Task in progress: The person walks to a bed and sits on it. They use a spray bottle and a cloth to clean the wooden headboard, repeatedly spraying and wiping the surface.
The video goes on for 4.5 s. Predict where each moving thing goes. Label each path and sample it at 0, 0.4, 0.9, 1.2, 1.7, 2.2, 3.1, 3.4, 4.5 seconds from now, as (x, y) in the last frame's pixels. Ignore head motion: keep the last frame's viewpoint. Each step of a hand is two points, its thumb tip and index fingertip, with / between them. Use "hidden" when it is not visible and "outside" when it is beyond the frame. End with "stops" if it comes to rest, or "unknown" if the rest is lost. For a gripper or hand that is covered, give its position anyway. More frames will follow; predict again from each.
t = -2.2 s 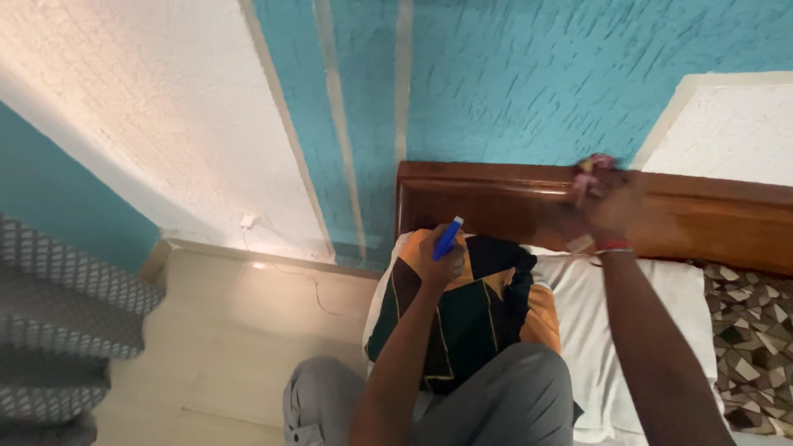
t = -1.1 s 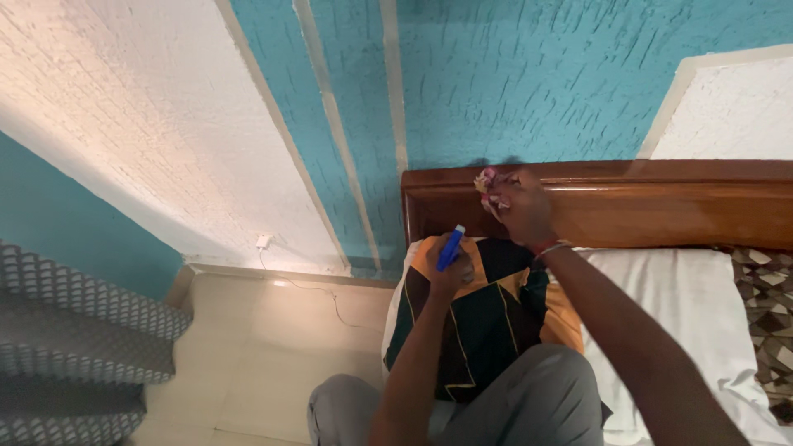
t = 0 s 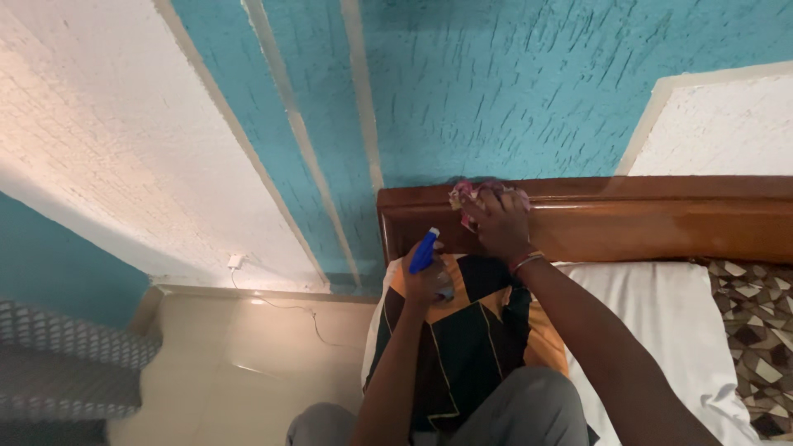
pink checkered cloth: (481, 199) (477, 197) (476, 197) (469, 198) (467, 201) (468, 203) (472, 206) (472, 207) (466, 212)
right hand: (474, 219)/(462, 198) (467, 217)/(465, 190) (463, 215)/(462, 188) (457, 206)/(462, 191) (456, 206)/(463, 192) (453, 218)/(468, 198) (459, 222)/(465, 198) stops

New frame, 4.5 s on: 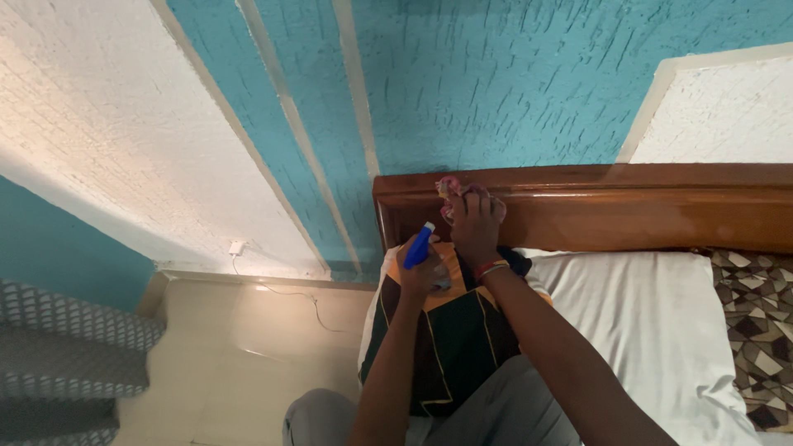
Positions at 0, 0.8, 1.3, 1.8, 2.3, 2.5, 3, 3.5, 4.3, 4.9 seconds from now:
left hand: (438, 254)/(436, 241) (434, 254)/(432, 243) (436, 252)/(435, 239) (436, 256)/(434, 244) (431, 258)/(428, 254) (430, 259)/(425, 254) (424, 254)/(420, 247) (417, 251)/(413, 245) (439, 261)/(436, 251) (440, 261)/(435, 251)
right hand: (455, 210)/(456, 195) (450, 210)/(452, 190) (460, 198)/(472, 166) (458, 203)/(470, 170) (458, 206)/(468, 174) (457, 207)/(468, 175) (454, 210)/(466, 176) (457, 207)/(468, 177) (454, 210)/(467, 179) (454, 212)/(467, 186)

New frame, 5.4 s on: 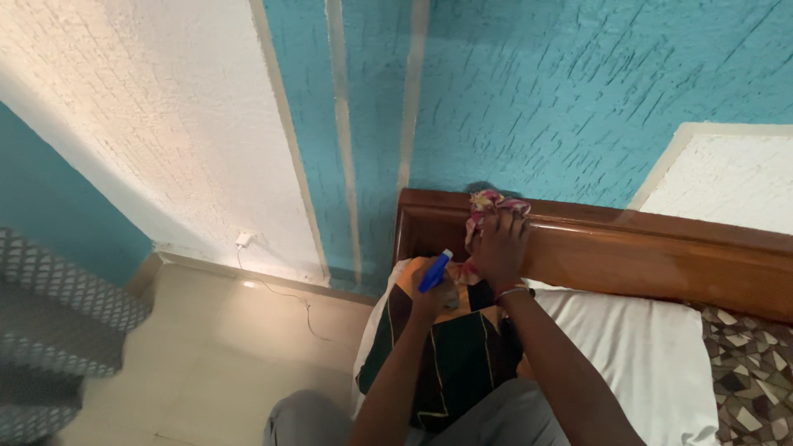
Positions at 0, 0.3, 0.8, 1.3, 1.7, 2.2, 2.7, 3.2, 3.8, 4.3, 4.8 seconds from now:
clear spray bottle with blue nozzle: (437, 279) (437, 277) (441, 274) (443, 282) (443, 287) (465, 298) (486, 308) (485, 308) (481, 309) (481, 311) (454, 318)
pink checkered cloth: (489, 213) (490, 216) (488, 283) (489, 283) (505, 282) (529, 288) (551, 289) (539, 287) (525, 291) (521, 296) (497, 299)
left hand: (449, 278)/(448, 272) (448, 273)/(446, 269) (452, 276)/(447, 272) (458, 282)/(452, 276) (461, 289)/(456, 282) (482, 308)/(478, 287) (494, 318)/(495, 292) (500, 316)/(489, 295) (495, 314)/(489, 292) (493, 317)/(485, 293) (472, 323)/(450, 297)
right hand: (477, 233)/(491, 210) (476, 234)/(490, 216) (468, 300)/(474, 289) (495, 299)/(502, 279) (532, 289)/(521, 279) (564, 305)/(541, 281) (587, 312)/(562, 276) (567, 301)/(544, 284) (551, 299)/(537, 286) (539, 300)/(523, 287) (512, 301)/(503, 292)

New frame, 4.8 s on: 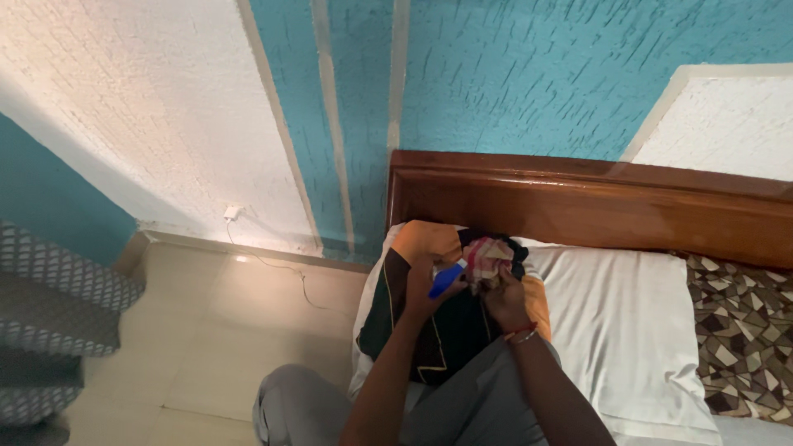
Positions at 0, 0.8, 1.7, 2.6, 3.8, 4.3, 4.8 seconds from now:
clear spray bottle with blue nozzle: (447, 280) (413, 269) (440, 256) (433, 261) stops
pink checkered cloth: (488, 261) (479, 273) (470, 276) stops
left hand: (465, 284)/(443, 260) (431, 280)/(421, 264) (440, 290)/(430, 269) stops
right hand: (503, 262)/(495, 255) (488, 270)/(482, 266) (473, 283)/(466, 270) stops

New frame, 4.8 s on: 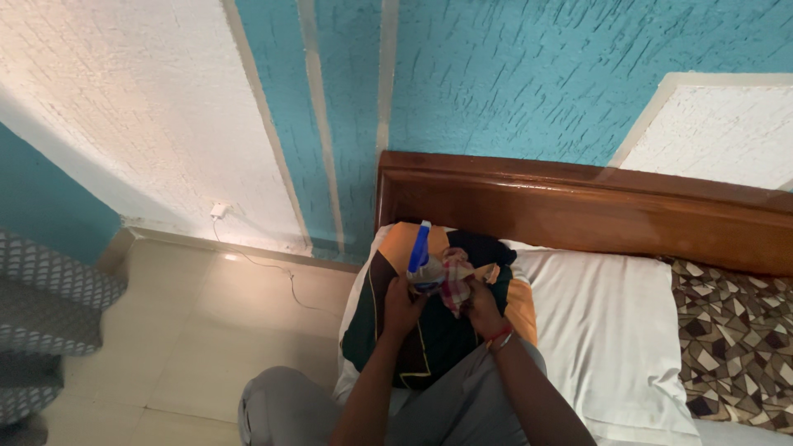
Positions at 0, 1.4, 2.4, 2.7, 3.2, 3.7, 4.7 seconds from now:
right hand: (465, 280)/(454, 276) (465, 275)/(454, 273) (458, 300)/(456, 278) (461, 300)/(456, 276) (467, 277)/(454, 276) (463, 286)/(455, 277) (462, 284)/(454, 278)

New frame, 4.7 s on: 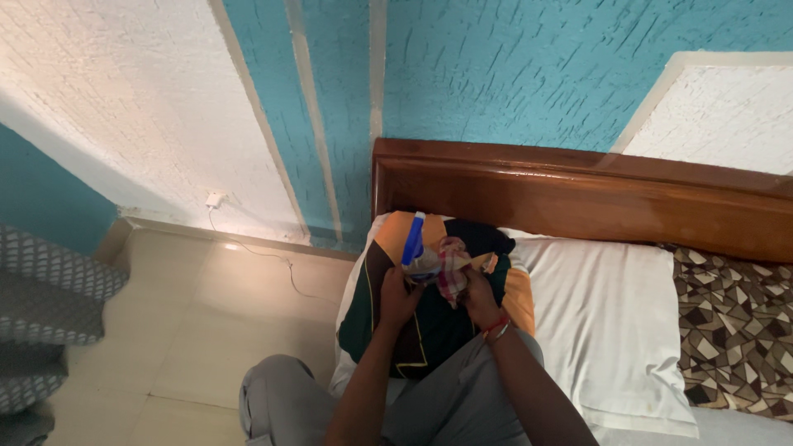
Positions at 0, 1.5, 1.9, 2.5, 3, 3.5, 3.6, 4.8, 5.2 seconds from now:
right hand: (461, 272)/(454, 265) (459, 289)/(454, 266) (457, 290)/(453, 266) (458, 290)/(455, 265) (465, 260)/(454, 265) stops

